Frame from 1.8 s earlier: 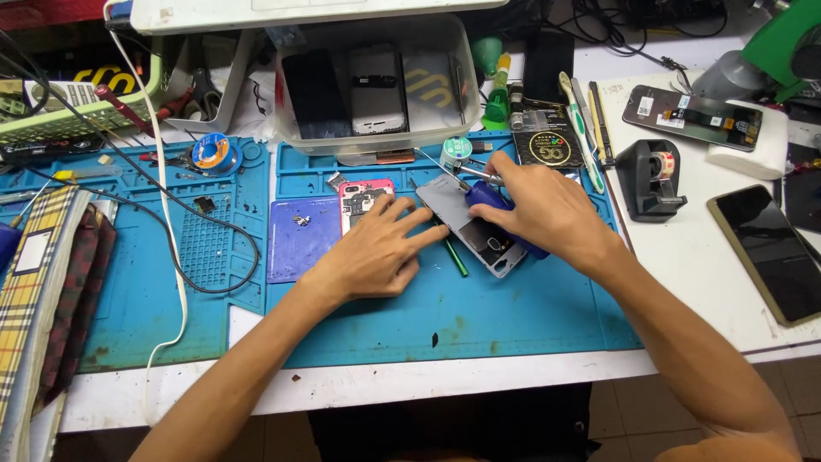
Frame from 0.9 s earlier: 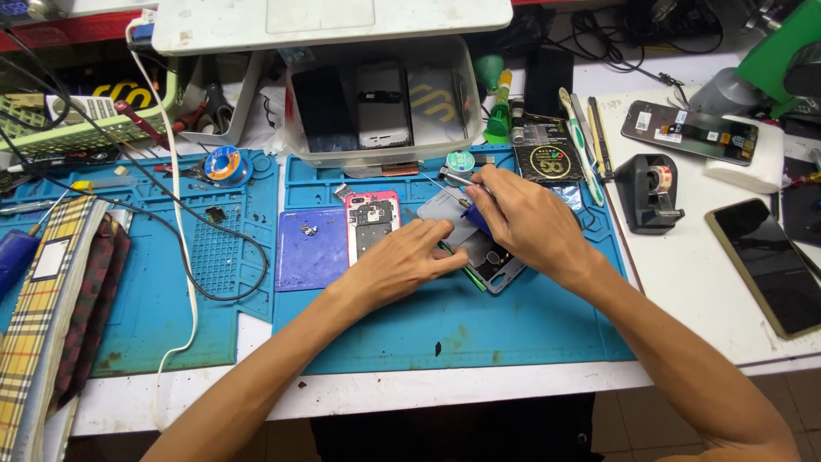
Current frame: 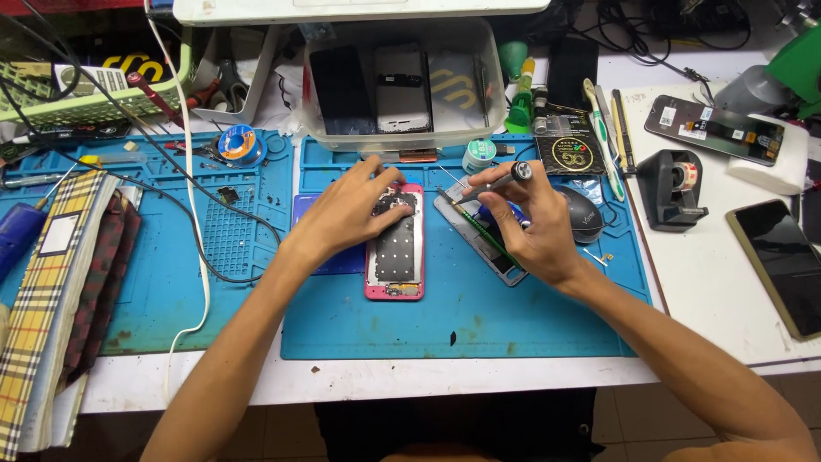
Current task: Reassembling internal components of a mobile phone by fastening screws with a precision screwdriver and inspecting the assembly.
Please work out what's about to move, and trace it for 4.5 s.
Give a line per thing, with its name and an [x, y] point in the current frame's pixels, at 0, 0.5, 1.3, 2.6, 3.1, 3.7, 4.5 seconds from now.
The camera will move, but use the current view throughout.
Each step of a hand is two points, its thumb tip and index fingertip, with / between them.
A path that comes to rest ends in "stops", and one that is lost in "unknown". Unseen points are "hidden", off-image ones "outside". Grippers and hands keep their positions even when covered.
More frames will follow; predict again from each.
pink opened phone: [395, 244] [428, 253] [426, 240] stops
precision screwdriver: [494, 184] [490, 193] [469, 202] [454, 196] [470, 213] [463, 203] [487, 180]
left hand: [405, 211]/[402, 185] [444, 281]/[438, 200] [430, 278]/[438, 211] [436, 274]/[438, 211] [439, 253]/[443, 212] [443, 251]/[443, 221] [441, 224]/[440, 219]
right hand: [484, 194]/[489, 179] [481, 207]/[483, 180] [464, 218]/[485, 180] [450, 210]/[458, 200] [464, 220]/[477, 209] [465, 211]/[464, 201] [489, 184]/[516, 155]

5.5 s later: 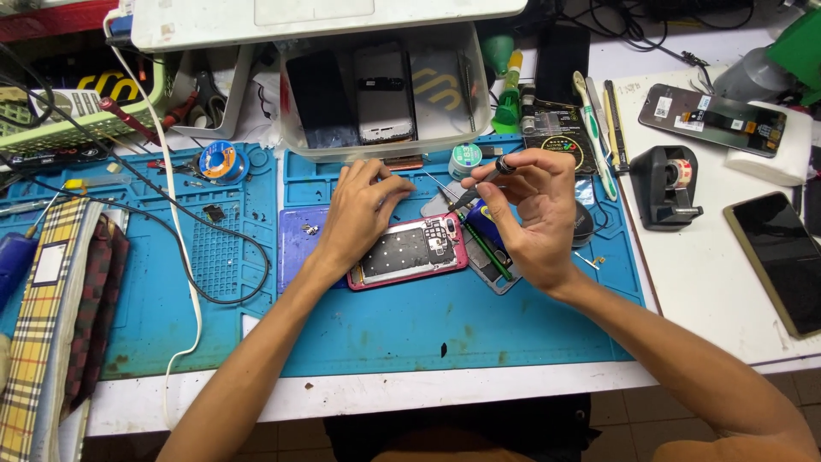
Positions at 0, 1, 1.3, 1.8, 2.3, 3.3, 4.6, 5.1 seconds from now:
precision screwdriver: [477, 187] [462, 208] [459, 212] [459, 221] [457, 223] [454, 226] [452, 222] [457, 218]
left hand: [408, 190]/[410, 192] [433, 289]/[427, 224] [432, 288]/[428, 225] [432, 288]/[429, 224] [432, 289]/[428, 223] [431, 291]/[430, 224] [297, 137]/[327, 155] [404, 220]/[406, 213]
right hand: [483, 186]/[513, 157] [464, 206]/[476, 181] [460, 210]/[469, 184] [463, 219]/[476, 204] [458, 227]/[469, 217] [457, 226]/[466, 217] [450, 222]/[460, 198] [464, 213]/[465, 200]

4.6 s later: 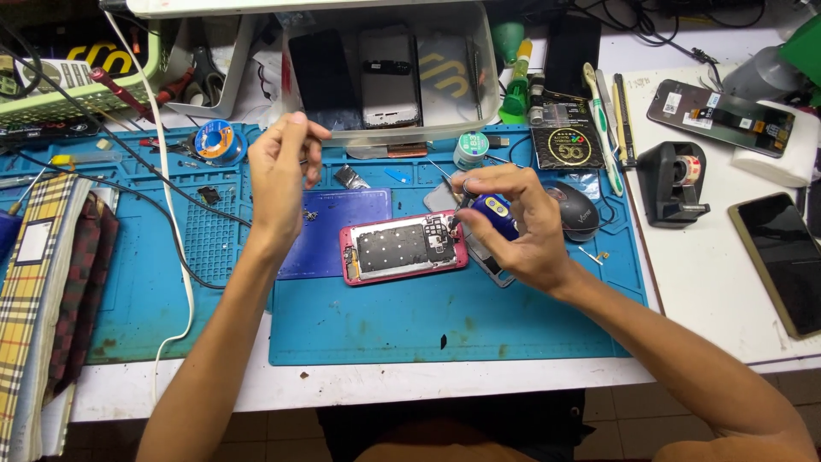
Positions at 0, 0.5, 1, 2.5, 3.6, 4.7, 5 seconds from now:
precision screwdriver: [460, 210] [465, 207] [464, 206] [488, 182] [478, 196] [473, 202] [469, 207]
left hand: [301, 117]/[331, 137] [409, 208]/[411, 201] [419, 228]/[423, 220] [372, 195]/[373, 188] [403, 249]/[403, 170] [385, 187]/[390, 156] [362, 155]/[372, 143]
right hand: [458, 211]/[470, 186] [472, 202]/[474, 188] [471, 198]/[480, 177] [508, 162]/[537, 143] [485, 184]/[498, 165] [480, 189]/[485, 182] [471, 204]/[475, 192]

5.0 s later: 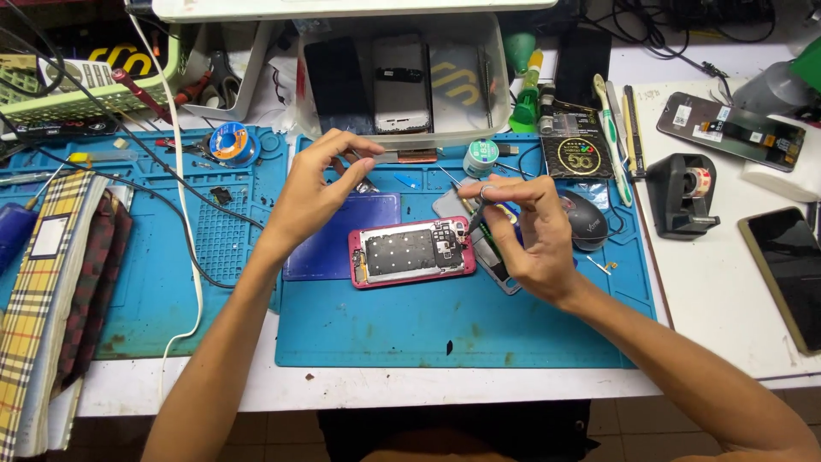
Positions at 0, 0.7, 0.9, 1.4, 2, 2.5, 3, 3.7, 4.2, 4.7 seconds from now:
precision screwdriver: [478, 213] [476, 216] [476, 212] [484, 198] [482, 201] [490, 197] [490, 198] [485, 198] [485, 203] [482, 206]
left hand: [374, 160]/[384, 148] [377, 161]/[387, 155] [385, 169]/[395, 163] [418, 217]/[425, 203] [424, 230]/[428, 221] [388, 191]/[388, 189] [385, 191]/[383, 191] [407, 244]/[407, 190] stops
right hand: [480, 210]/[485, 199] [479, 216]/[491, 199] [474, 216]/[488, 194] [501, 195]/[528, 176] [500, 202]/[534, 186] [500, 188]/[521, 174] [501, 187]/[518, 170] [494, 187]/[506, 172] [489, 192]/[508, 180] [490, 195]/[500, 186]

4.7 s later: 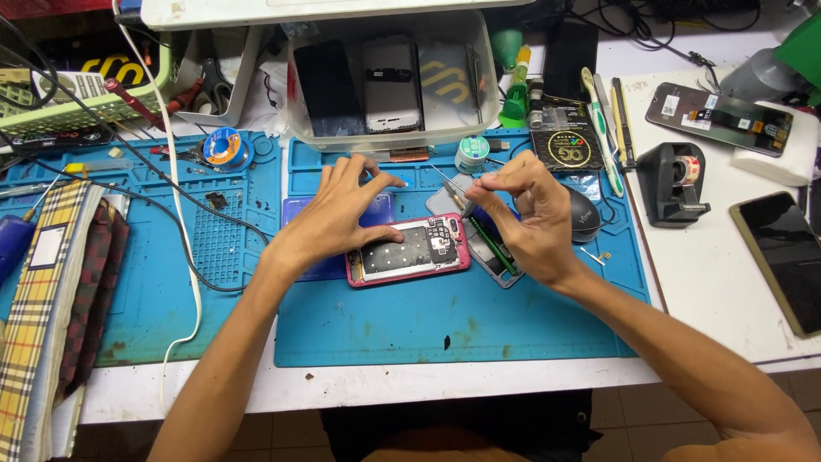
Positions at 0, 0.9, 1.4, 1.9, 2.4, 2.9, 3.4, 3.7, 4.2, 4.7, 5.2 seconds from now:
precision screwdriver: [473, 201] [469, 201] [445, 203] [431, 182] [417, 184] [412, 185] [413, 184] [413, 183] [411, 179] [436, 183] [446, 182]
black computer mouse: [581, 216] [581, 216] [581, 216] [581, 216] [568, 214] [558, 212] [560, 217] [562, 217] [559, 216] [571, 221] [571, 221]
left hand: [403, 243]/[399, 189] [404, 239]/[403, 193] [446, 217]/[452, 216] [452, 184]/[461, 193] [442, 187]/[449, 196] [435, 186]/[445, 193] [437, 186]/[447, 192] [437, 185]/[447, 192] [436, 186]/[445, 185] [455, 194]/[458, 192] [392, 157]/[397, 155]
right hand: [480, 191]/[490, 181] [475, 200]/[482, 188] [437, 239]/[421, 214] [567, 157]/[565, 161] [566, 240]/[562, 199] [559, 241]/[551, 202] [561, 244]/[551, 210] [562, 243]/[552, 209] [582, 233]/[573, 198] [445, 207]/[442, 174] [437, 175]/[451, 160]

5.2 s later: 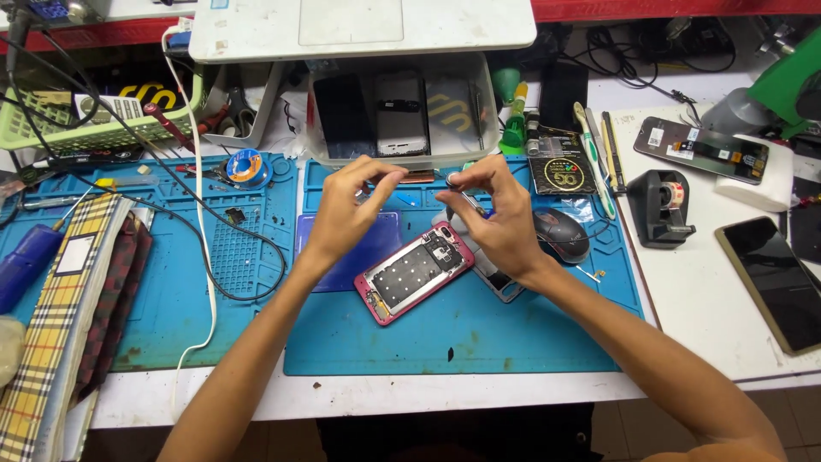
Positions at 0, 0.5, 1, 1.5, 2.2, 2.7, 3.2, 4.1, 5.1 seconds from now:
left hand: [403, 176]/[407, 175] [427, 219]/[430, 214] [431, 230]/[433, 223] [436, 234]/[436, 223] [431, 228]/[431, 226] [426, 226]/[429, 223] [430, 230]/[431, 221] [405, 218]/[399, 217] [435, 300]/[428, 237]
right hand: [443, 193]/[456, 179] [447, 202]/[463, 173] [449, 207]/[459, 178] [468, 192]/[484, 164] [477, 183]/[503, 157] [468, 189]/[481, 165] [471, 187]/[489, 162] [465, 195]/[480, 169] [458, 202]/[468, 177]

